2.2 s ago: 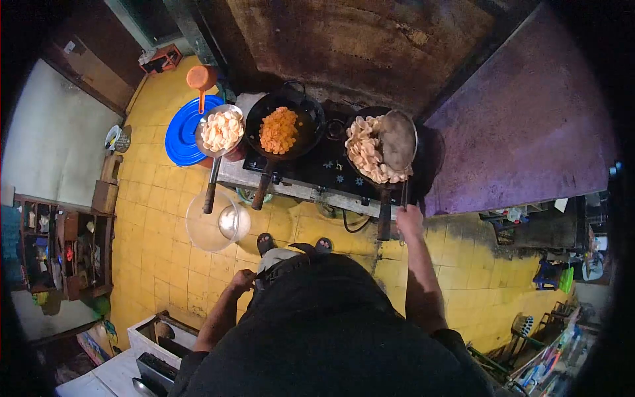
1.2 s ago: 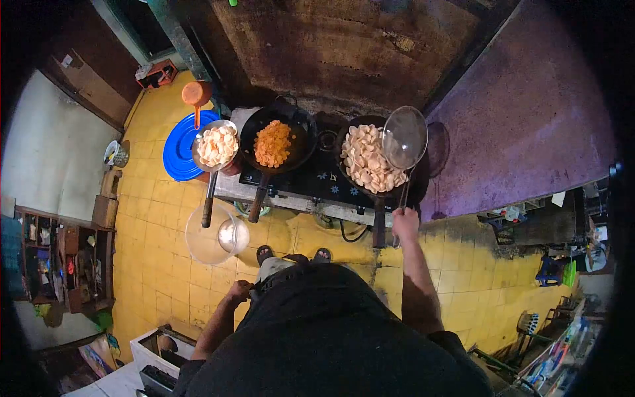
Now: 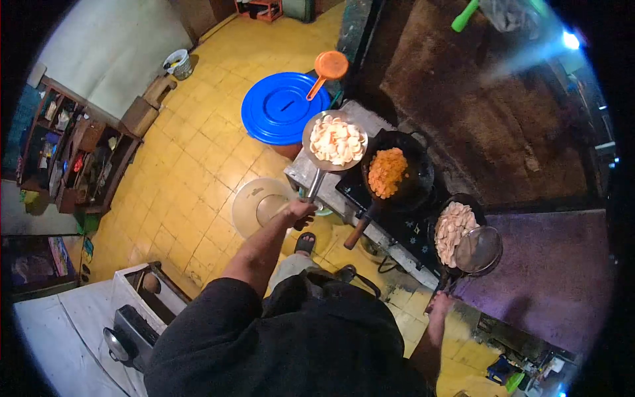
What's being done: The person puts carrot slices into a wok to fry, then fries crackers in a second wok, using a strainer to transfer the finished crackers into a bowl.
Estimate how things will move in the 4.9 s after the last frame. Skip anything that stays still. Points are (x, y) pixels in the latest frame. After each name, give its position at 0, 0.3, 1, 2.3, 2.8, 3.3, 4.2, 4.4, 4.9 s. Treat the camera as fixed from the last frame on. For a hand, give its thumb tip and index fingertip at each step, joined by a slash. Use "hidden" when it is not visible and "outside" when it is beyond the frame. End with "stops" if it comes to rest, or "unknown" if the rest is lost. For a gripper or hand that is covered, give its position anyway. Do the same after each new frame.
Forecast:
wire mesh strainer: (477, 250) (478, 246) (485, 232) (485, 266) (492, 249) (508, 258) (481, 258) (494, 261) (508, 244)
perforated steel skimmer with dark handle: (334, 144) (327, 142) (249, 202) (486, 226) (477, 239) (475, 250) (497, 225) (487, 217) (477, 234)
batch of pale puffed crackers: (336, 140) (329, 138) (270, 211) hidden hidden hidden hidden hidden hidden
batch of pale puffed crackers: (453, 230) (453, 230) (453, 230) (456, 235) (458, 234) (458, 235) (479, 205) (469, 197) (470, 219)
left hand: (318, 205)/(314, 211) (313, 215)/(310, 216) (254, 253)/(251, 254) (445, 243)/(451, 225) (442, 260)/(441, 256) (428, 266)/(425, 261) (448, 256)/(445, 246) (438, 251)/(437, 242) (428, 255)/(425, 248)
right hand: (444, 291)/(441, 292) (447, 290)/(445, 290) (450, 283)/(448, 285) (442, 298)/(440, 300) (464, 296)/(463, 296) (478, 311)/(478, 312) (457, 302)/(451, 303) (458, 308)/(456, 308) (470, 308)/(466, 311)

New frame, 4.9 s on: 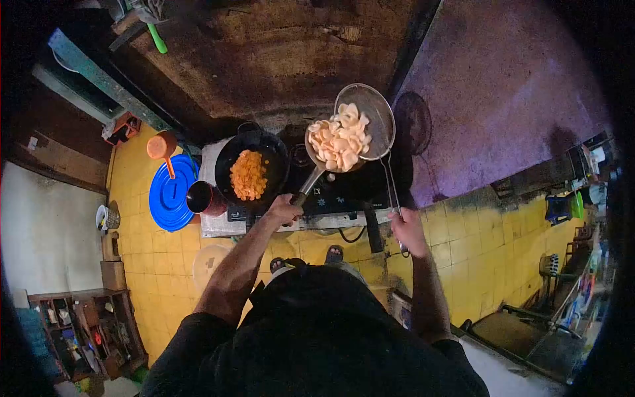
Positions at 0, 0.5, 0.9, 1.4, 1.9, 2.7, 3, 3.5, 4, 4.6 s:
wire mesh strainer: (365, 122) (365, 123) (405, 127) (370, 155) (357, 161) (360, 99) (369, 89) (384, 133) (378, 133) (393, 129)
perforated steel skimmer with dark handle: (332, 148) (341, 153) (346, 145) (336, 109) (330, 116) (328, 133) stops
batch of pale puffed crackers: (338, 139) (343, 150) (349, 142) (339, 105) (332, 113) (330, 130) stops
left hand: (299, 210)/(296, 206) (298, 218)/(294, 213) (301, 214)/(299, 207) (303, 188)/(302, 179) (299, 194)/(295, 188) (298, 203)/(297, 198) (297, 205)/(294, 201) stops
right hand: (392, 216)/(393, 222) (404, 222)/(406, 224) (414, 212)/(417, 218) (382, 213)/(380, 217) (382, 222)/(378, 227) (394, 203)/(396, 209) (397, 201)/(400, 205) (398, 218)/(402, 224) (396, 221)/(397, 222) (406, 214)/(404, 214)

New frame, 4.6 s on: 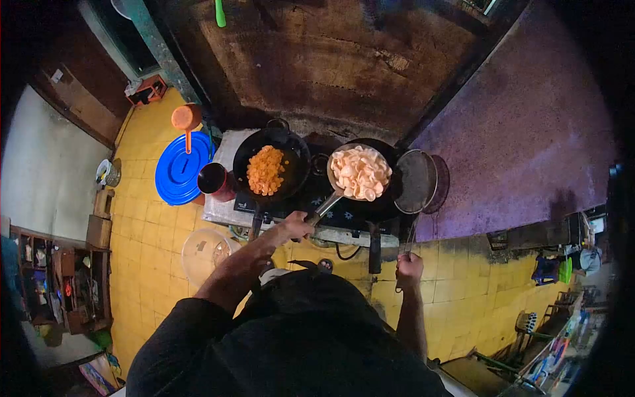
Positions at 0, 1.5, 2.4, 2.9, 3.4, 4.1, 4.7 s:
wire mesh strainer: (414, 183) (249, 161) (261, 149) (279, 158) (274, 163) (260, 168) (258, 154)
perforated steel skimmer with dark handle: (357, 174) (203, 174) stops
batch of pale puffed crackers: (360, 173) (204, 170) stops
small batch of orange-tinted crackers: hidden hidden hidden (255, 170) (255, 168) (246, 167) (243, 150)
left hand: (314, 231)/(310, 228) (181, 238)/(181, 234) (184, 243)/(189, 242) (185, 254)/(188, 254) (187, 277)/(185, 279) (191, 278)/(188, 275) (192, 279)/(190, 276)
right hand: (403, 259)/(401, 258) (276, 236)/(276, 241) (299, 207)/(305, 210) (296, 220)/(294, 225) (293, 223)/(290, 230) (280, 232)/(275, 237) (277, 231)/(272, 236)

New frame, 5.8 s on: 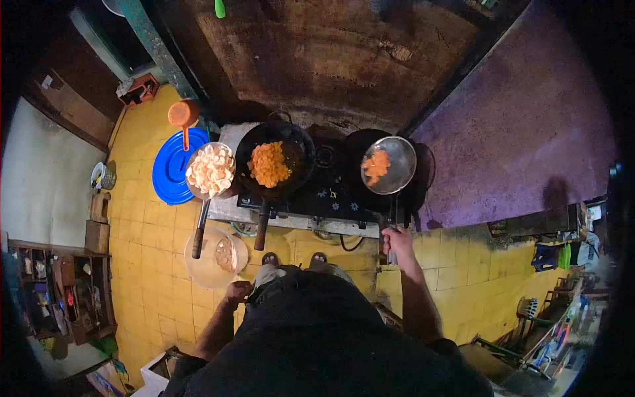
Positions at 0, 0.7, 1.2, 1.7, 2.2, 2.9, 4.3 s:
wire mesh strainer: (390, 166) (395, 175) (365, 172) (390, 170) (402, 169) (387, 174) (389, 182)
small batch of orange-tinted crackers: (375, 166) (367, 176) (346, 182) (367, 180) (374, 177) (367, 179) (363, 174)
left hand: (253, 286)/(252, 286) (235, 289)/(236, 288) (221, 322)/(223, 322) (250, 294)/(251, 292) (260, 309)/(260, 308) stops
right hand: (385, 232)/(386, 233) (384, 230)/(385, 233) (378, 240)/(383, 241) (401, 232)/(404, 236) (406, 233)/(409, 233) (406, 237)/(406, 241) (403, 244)/(401, 248)

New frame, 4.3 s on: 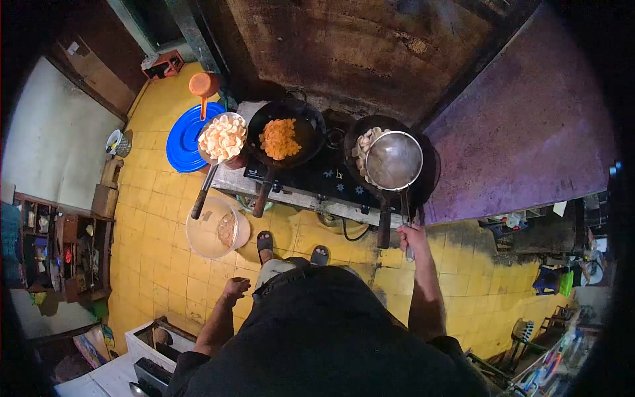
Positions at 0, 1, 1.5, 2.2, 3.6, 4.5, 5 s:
wire mesh strainer: (394, 162) (416, 145) (421, 144) (419, 155) (391, 144) (375, 153) (377, 153)
perforated steel skimmer with dark handle: (222, 141) (222, 141) (222, 141) (222, 141) (222, 141) (218, 141) (199, 150)
batch of pale puffed crackers: (223, 137) (223, 137) (223, 137) (223, 137) (223, 137) (231, 140) (221, 152)
small batch of orange-tinted crackers: (369, 151) (376, 160) (382, 160) (377, 158) (373, 160) (379, 158) (379, 158)
left hand: (247, 279)/(249, 282) (250, 279)/(250, 280) (247, 276)/(248, 280) (249, 269)/(250, 273) (200, 239)/(203, 240) (207, 196)/(204, 200) (191, 219)/(190, 220)
right hand: (403, 227)/(401, 231) (407, 212)/(402, 216) (411, 210)/(409, 216) (414, 220)/(412, 222) (389, 216)/(387, 219) (354, 209)/(354, 210) (365, 206)/(363, 210)

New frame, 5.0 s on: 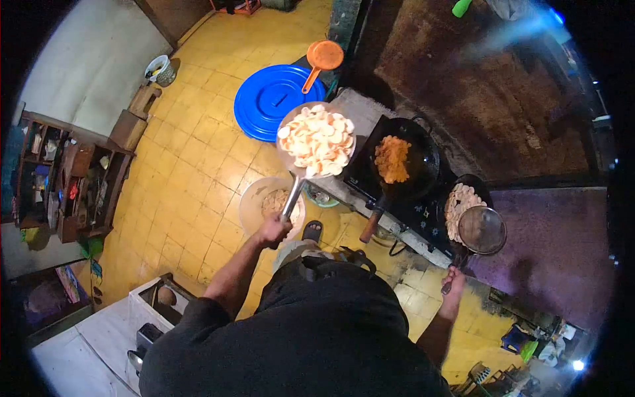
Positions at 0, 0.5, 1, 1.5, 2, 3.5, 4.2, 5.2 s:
wire mesh strainer: (482, 230) (486, 215) (510, 232) (500, 237) (494, 248) (483, 243) (501, 246) (515, 224)
perforated steel skimmer with dark handle: (316, 143) (251, 205) (266, 187) (473, 161) (485, 192) (502, 204) (495, 189) (486, 218)
batch of pale puffed crackers: (317, 140) (281, 210) (287, 217) (287, 217) hidden hidden hidden hidden
small batch of orange-tinted crackers: (460, 208) (460, 208) (460, 208) (460, 208) (460, 210) (490, 190) (480, 174) (473, 206)
left hand: (290, 226)/(288, 226) (257, 259)/(253, 260) (276, 253)/(272, 248) (429, 218)/(434, 206) (450, 223)/(454, 209) (467, 248)/(465, 240) (462, 244)/(461, 237) (448, 254)/(446, 246)
right hand: (455, 267)/(453, 269) (464, 258)/(460, 259) (474, 279)/(473, 280) (466, 283)/(465, 284) (462, 279)/(459, 281) (474, 288)/(470, 290) (479, 296)/(476, 298) (482, 292)/(480, 294)

